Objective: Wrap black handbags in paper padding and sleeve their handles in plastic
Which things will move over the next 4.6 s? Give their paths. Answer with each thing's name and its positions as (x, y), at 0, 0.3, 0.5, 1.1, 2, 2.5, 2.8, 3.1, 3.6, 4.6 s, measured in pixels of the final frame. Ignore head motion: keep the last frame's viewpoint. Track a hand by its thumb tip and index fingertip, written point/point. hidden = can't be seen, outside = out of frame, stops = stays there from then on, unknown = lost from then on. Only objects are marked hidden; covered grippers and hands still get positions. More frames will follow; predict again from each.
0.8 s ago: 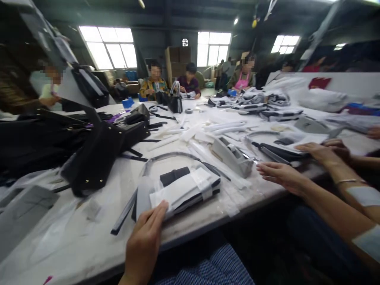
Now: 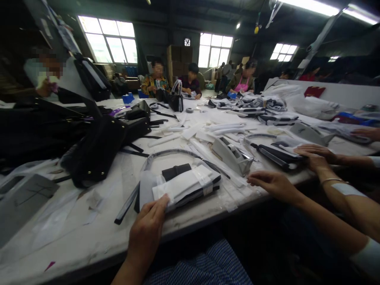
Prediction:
black handbag wrapped in white paper: (180, 187) (174, 188) (177, 188) (177, 187) (179, 184) (181, 188) (183, 185) (183, 183) (166, 180) (176, 196)
left hand: (162, 210)/(170, 195) (163, 209)/(169, 197) (164, 208)/(169, 198) (165, 210)/(169, 198) (164, 210)/(169, 199) (161, 217)/(171, 202) (141, 197)/(139, 186) (140, 192)/(131, 180) (140, 229)/(129, 203) (175, 196)/(170, 172)
right hand: (249, 181)/(247, 180) (193, 194)/(193, 194) (168, 194)/(168, 196) (165, 194)/(162, 188) (158, 186)/(157, 173) (161, 167)/(164, 168) (196, 162)/(198, 156) (196, 157)/(200, 147) (192, 163)/(193, 144) (189, 187)/(187, 171)

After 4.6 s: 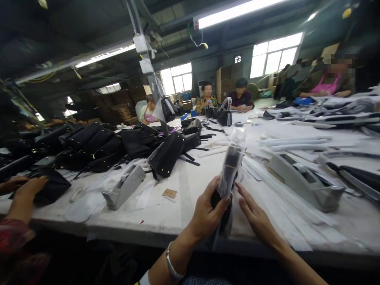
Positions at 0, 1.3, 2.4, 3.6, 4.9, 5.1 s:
black handbag wrapped in white paper: (227, 198) (234, 220) (247, 226) (271, 207) (249, 223) (262, 233)
brown hang tag with string: (170, 194) (170, 194) (175, 192) (223, 205) (261, 220) (265, 209)
left hand: (226, 198)/(221, 177) (216, 204)/(216, 190) (183, 189)/(182, 185) (214, 172)/(215, 164) (232, 191)/(228, 179) (251, 199)/(250, 184)
right hand: (239, 198)/(236, 183) (254, 220)/(255, 197) (233, 213)/(238, 192) (229, 215)/(222, 200) (239, 191)/(234, 198) (236, 185)/(236, 193)

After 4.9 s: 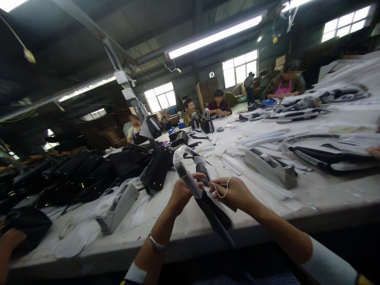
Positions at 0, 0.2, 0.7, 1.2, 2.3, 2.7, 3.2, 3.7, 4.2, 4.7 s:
black handbag wrapped in white paper: (211, 202) (215, 204) (213, 211) (212, 197) (212, 197) (212, 197) (212, 197) (212, 197) (213, 198) (211, 206)
brown hang tag with string: (229, 203) (232, 195) (223, 194) (236, 201) (215, 195) (212, 195) (222, 203) (217, 213) (223, 223) (226, 257)
left hand: (206, 185)/(204, 177) (219, 188)/(218, 177) (198, 185)/(198, 183) (198, 202)/(192, 192) (223, 207)/(212, 188) (222, 207)/(210, 186) (225, 209)/(227, 190) (221, 209)/(207, 188) (226, 216)/(211, 202) (230, 253)/(227, 259)
right hand: (212, 185)/(211, 192) (211, 181)/(213, 188) (216, 196)/(210, 188) (235, 204)/(234, 197) (229, 197)/(220, 191) (225, 201)/(206, 184) (229, 199)/(217, 168) (230, 193)/(226, 168) (208, 191)/(203, 176) (200, 187)/(201, 187)

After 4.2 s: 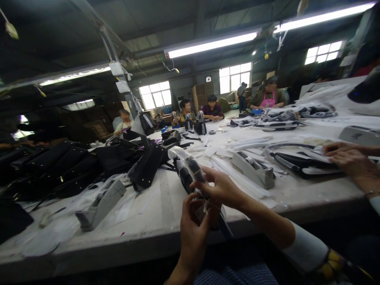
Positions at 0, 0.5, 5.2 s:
black handbag wrapped in white paper: (201, 190) (199, 196) (200, 204)
brown hang tag with string: (208, 212) (209, 238) hidden
left hand: (211, 208)/(199, 196) (212, 240)/(208, 245) unknown
right hand: (197, 185)/(193, 172) (190, 181)/(190, 181) unknown

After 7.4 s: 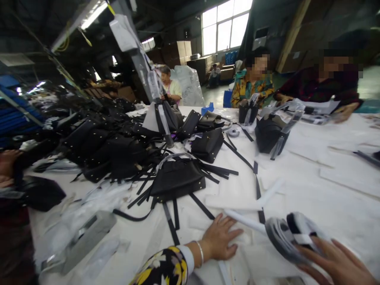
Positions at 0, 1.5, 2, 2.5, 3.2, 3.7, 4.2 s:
coiled strap in gray plastic sleeve: (283, 240) outside stops
left hand: (238, 251)/(243, 233) outside outside unknown

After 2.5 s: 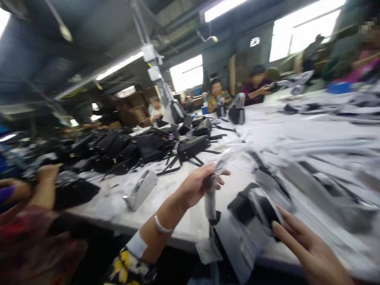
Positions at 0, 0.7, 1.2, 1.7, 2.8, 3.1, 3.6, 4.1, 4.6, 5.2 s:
black handbag wrapped in white paper: (243, 230) (268, 252) (271, 254) (268, 261) (224, 188) (220, 187) (222, 194) (220, 197) (223, 202) (220, 201)
coiled black strap with white wrap: (265, 209) (252, 205) (250, 195) hidden hidden hidden hidden hidden hidden hidden
brown cardboard strip: hidden hidden hidden hidden (263, 183) (265, 181) (268, 202) (266, 193) (241, 179) (231, 173)
left hand: (218, 166)/(226, 171) (251, 187)/(257, 196) (248, 189)/(245, 186) (252, 194)/(251, 197) (217, 159)/(214, 159) (218, 159)/(219, 160) (222, 162)/(224, 162) (219, 161)/(222, 163) (231, 166)/(233, 165) (229, 168)/(231, 168)
right hand: (276, 224)/(269, 206) (261, 209)/(256, 178) (251, 199)/(256, 170) (249, 201)/(253, 173) (264, 184)/(267, 181) (264, 183)/(267, 178) (283, 209)/(284, 212) (269, 197)/(263, 200) (243, 180)/(238, 186) (233, 168)/(234, 181)

